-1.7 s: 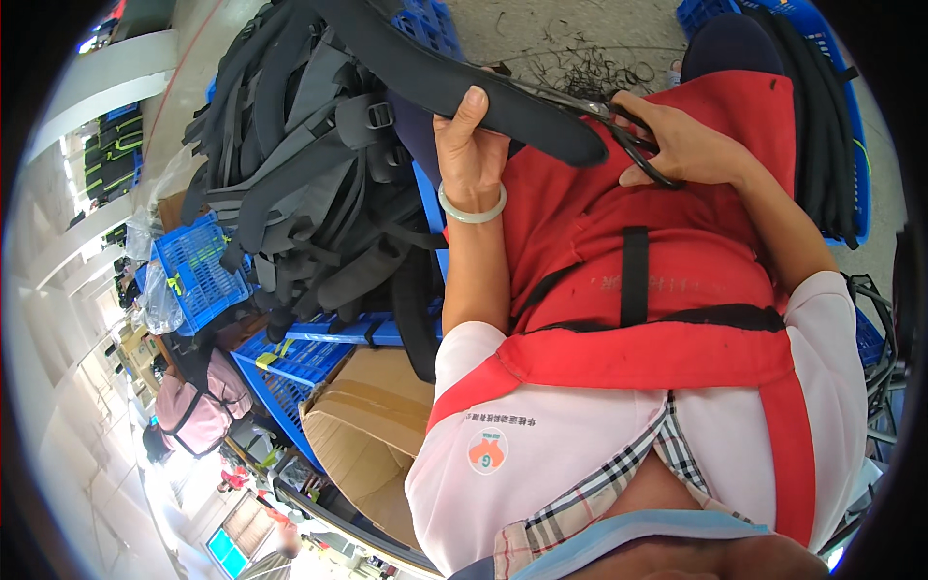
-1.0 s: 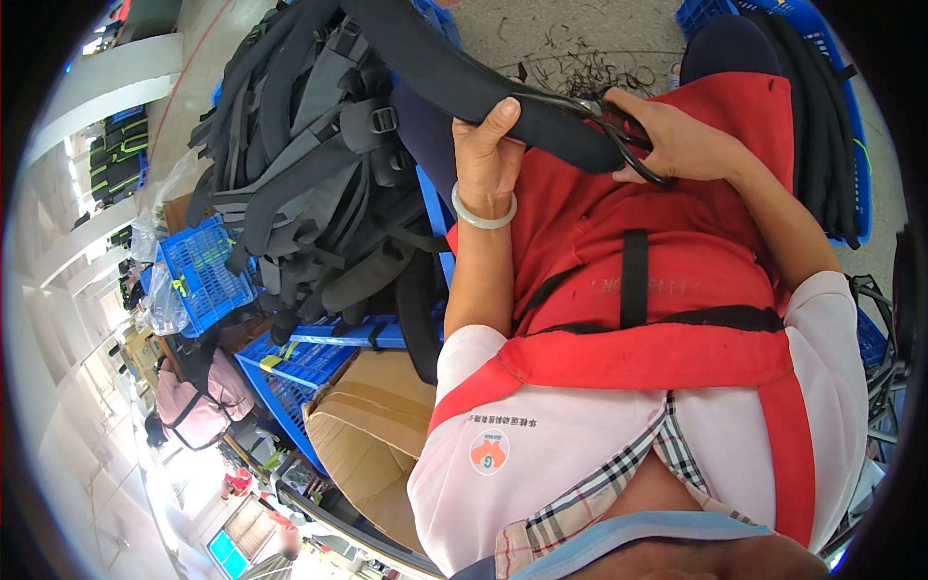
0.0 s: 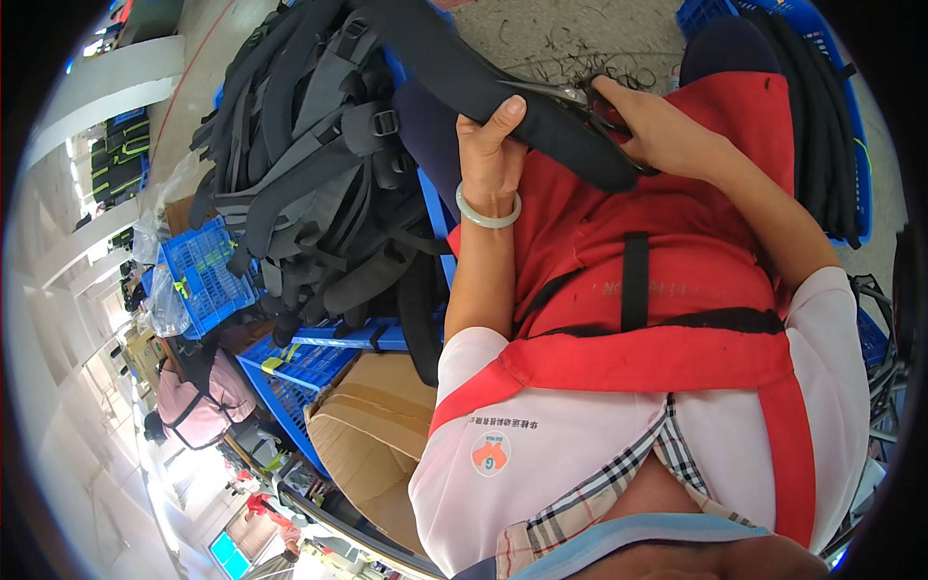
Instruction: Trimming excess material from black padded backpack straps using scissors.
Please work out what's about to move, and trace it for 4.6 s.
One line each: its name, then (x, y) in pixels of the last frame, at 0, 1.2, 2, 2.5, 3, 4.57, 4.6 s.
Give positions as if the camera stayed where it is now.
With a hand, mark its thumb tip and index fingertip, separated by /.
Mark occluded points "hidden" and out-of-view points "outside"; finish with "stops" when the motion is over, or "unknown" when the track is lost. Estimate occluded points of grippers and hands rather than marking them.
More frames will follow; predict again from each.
black padded backpack strap: (455, 75) (457, 74) (462, 78) (461, 79) (463, 68) (473, 105) (477, 103)
right hand: (610, 142)/(595, 96) (620, 163)/(601, 97) (614, 152)/(595, 94) (599, 135)/(596, 107) (600, 142)/(600, 117) (616, 150)/(599, 94) (616, 149)/(599, 93)

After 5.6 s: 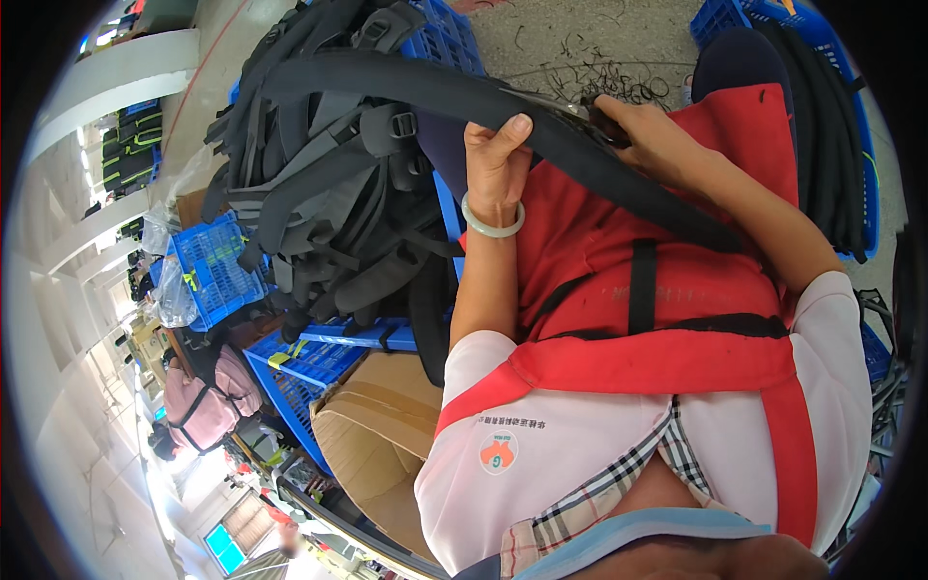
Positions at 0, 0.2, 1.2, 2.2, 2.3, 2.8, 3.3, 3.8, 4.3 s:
black-handled metal scissors: (577, 113) (576, 111) (617, 75) (513, 65) (506, 61) (500, 59) outside (842, 175) (832, 124)
black padded backpack strap: (525, 120) (540, 141) (554, 136) (506, 114) (505, 113) (505, 111) (600, 94) (829, 128) (819, 119)
left hand: (524, 119)/(514, 103) (510, 109)/(502, 92) (510, 99)/(507, 87) (403, 67)/(396, 51) (408, 70)/(398, 51) (425, 70)/(414, 51) (480, 45)/(483, 15) (564, 76)/(568, 60) (567, 97)/(567, 82)
right hand: (602, 148)/(599, 118) (601, 145)/(600, 114) (609, 114)/(624, 102) (540, 140)/(548, 75) (533, 135)/(544, 71) (516, 119)/(535, 69) (594, 11)/outside (840, 157)/(841, 162) (824, 128)/(832, 134)

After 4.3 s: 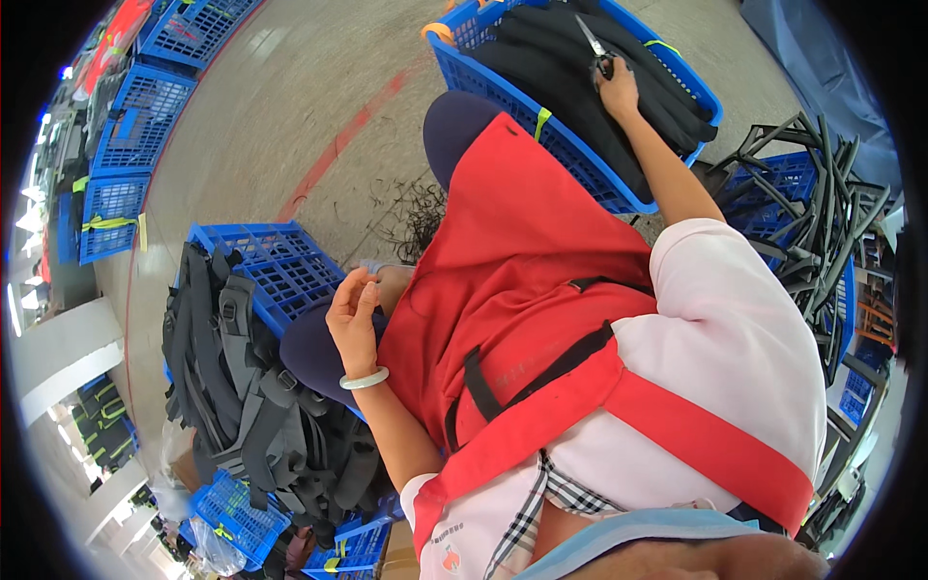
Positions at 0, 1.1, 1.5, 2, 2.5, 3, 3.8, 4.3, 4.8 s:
black-handled metal scissors: (600, 57) (386, 108) (379, 132) (379, 145) (334, 305) (331, 275) (366, 267) (312, 193) (335, 220)
black padded backpack strap: (398, 478) (398, 478) (400, 464) (330, 504) (261, 456) (274, 373) (247, 369) (321, 283) (345, 327)
left hand: (369, 285)/(364, 269) (329, 422)/(320, 421) (388, 445)/(394, 428) (333, 508)/(336, 501) (234, 464)/(228, 439) (328, 339)/(313, 316) (271, 334)/(262, 324) (391, 263)/(388, 251) (362, 275)/(350, 260)
right hand: (596, 69)/(607, 65) (404, 120)/(396, 109) (401, 142)/(392, 130) (407, 142)/(385, 129) (361, 316)/(364, 309) (361, 320)/(360, 304) (389, 286)/(380, 260) (323, 240)/(315, 218) (342, 258)/(359, 245)

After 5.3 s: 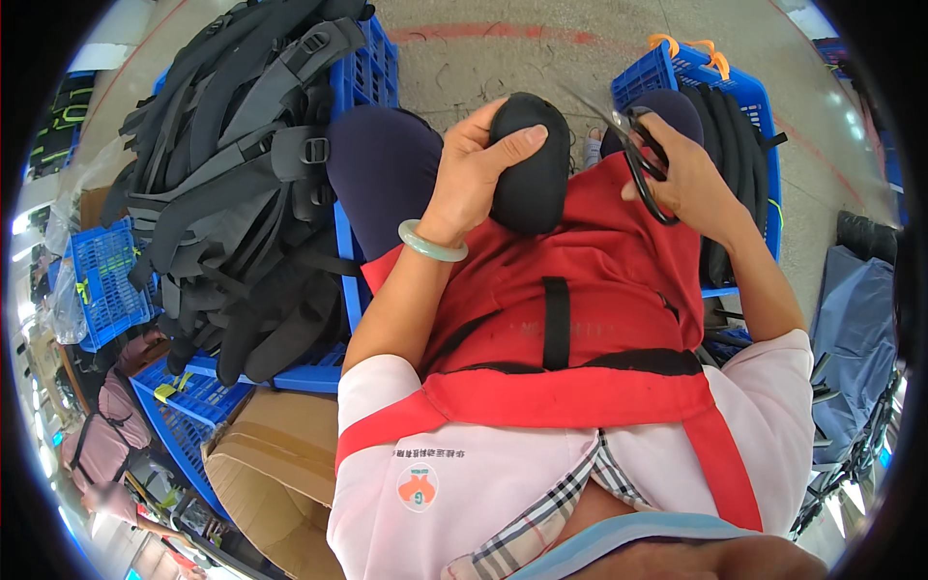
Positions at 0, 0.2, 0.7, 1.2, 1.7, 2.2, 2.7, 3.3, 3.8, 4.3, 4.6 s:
black-handled metal scissors: (621, 125) (623, 139) (610, 141) (637, 154) (656, 159) (662, 148) (655, 139) (563, 152) (567, 154) (568, 153) (571, 96)
black padded backpack strap: (528, 171) (528, 169) (529, 176) (552, 192) (566, 207) (573, 217) (571, 216) (515, 167) (518, 171) (517, 172) (549, 149)
left hand: (542, 132)/(547, 117) (537, 125)/(542, 110) (538, 130)/(541, 116) (572, 159)/(580, 141) (593, 182)/(600, 164) (607, 198)/(614, 181) (602, 199)/(609, 187) (489, 113)/(496, 107) (501, 123)/(507, 117) (501, 124)/(507, 118) (554, 117)/(560, 99)
right hand: (621, 186)/(636, 141) (628, 205)/(645, 135) (614, 206)/(634, 158) (646, 209)/(661, 167) (672, 213)/(683, 169) (688, 192)/(699, 138) (688, 168)/(693, 119) (554, 215)/(581, 163) (553, 207)/(578, 168) (566, 201)/(580, 183) (555, 130)/(573, 111)

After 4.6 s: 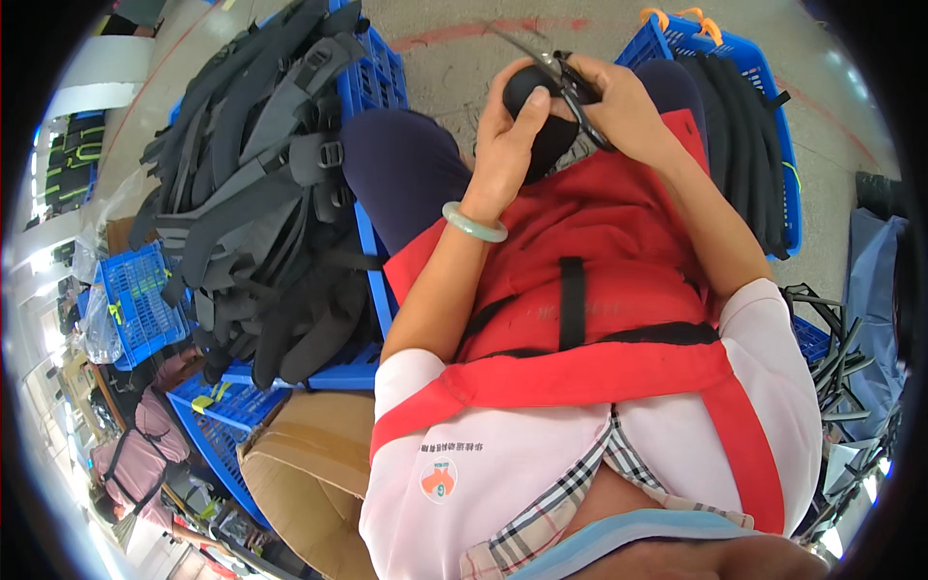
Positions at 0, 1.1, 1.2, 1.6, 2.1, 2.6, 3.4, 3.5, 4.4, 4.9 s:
black-handled metal scissors: (558, 78) (574, 95) (559, 90) (555, 109) (565, 138) (563, 143) (554, 139) (555, 139) (534, 131) (529, 133)
black padded backpack strap: (545, 130) (379, 75) (381, 75) (353, 83) (384, 87) (398, 93) stops
left hand: (543, 99)/(548, 82) (487, 102)/(468, 83) (514, 112)/(497, 95) (466, 118)/(453, 95) (488, 123)/(477, 109) (491, 137)/(481, 117) (505, 146)/(492, 130) (505, 147)/(494, 130) (484, 130)/(473, 114) (483, 130)/(471, 111)
right hand: (547, 111)/(563, 93) (536, 132)/(541, 122) (525, 127)/(528, 118) (558, 152)/(570, 137) (573, 204)/(580, 142) (584, 216)/(582, 151) (574, 213)/(575, 142) (577, 213)/(573, 140) (544, 194)/(551, 130) (543, 170)/(547, 139)

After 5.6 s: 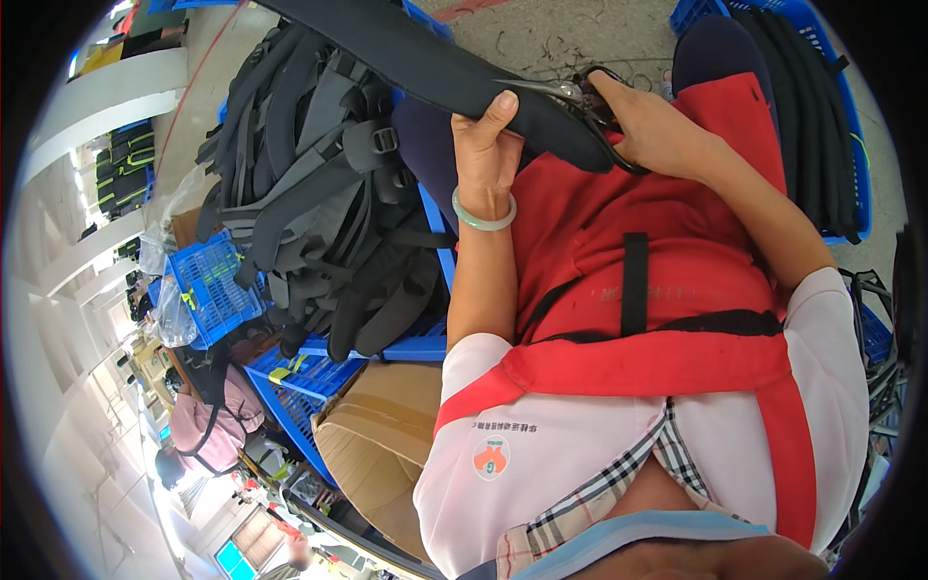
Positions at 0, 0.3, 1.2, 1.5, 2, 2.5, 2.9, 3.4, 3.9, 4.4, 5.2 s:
black-handled metal scissors: (574, 93) (574, 97) (579, 98) (587, 90) (577, 106) (773, 38) (805, 149) (839, 153) (796, 120) outside (573, 22)
black padded backpack strap: (432, 68) (440, 69) (461, 71) (461, 69) (475, 41) (683, 25) (795, 122) (799, 121) hidden hidden hidden
black padded backpack strap: (302, 191) (302, 191) (302, 191) (302, 191) (302, 191) (302, 191) (302, 191) (302, 191) (302, 191) (302, 191) (349, 124)
left hand: (510, 98)/(500, 79) (511, 98)/(502, 79) (509, 93)/(500, 75) (512, 92)/(504, 75) (524, 86)/(520, 78) (669, 90)/(669, 69) (609, 80)/(614, 61) (604, 108)/(613, 89) (547, 102)/(549, 82) (355, 193)/(340, 191) (463, 151)/(454, 137)
right hand: (603, 138)/(592, 89) (603, 129)/(602, 104) (599, 141)/(596, 102) (602, 121)/(609, 97) (601, 142)/(595, 109) (726, 30)/(733, 42) (781, 128)/(779, 129) (832, 162)/(842, 168) (789, 130)/(796, 133) (728, 2)/outside (566, 57)/(568, 43)

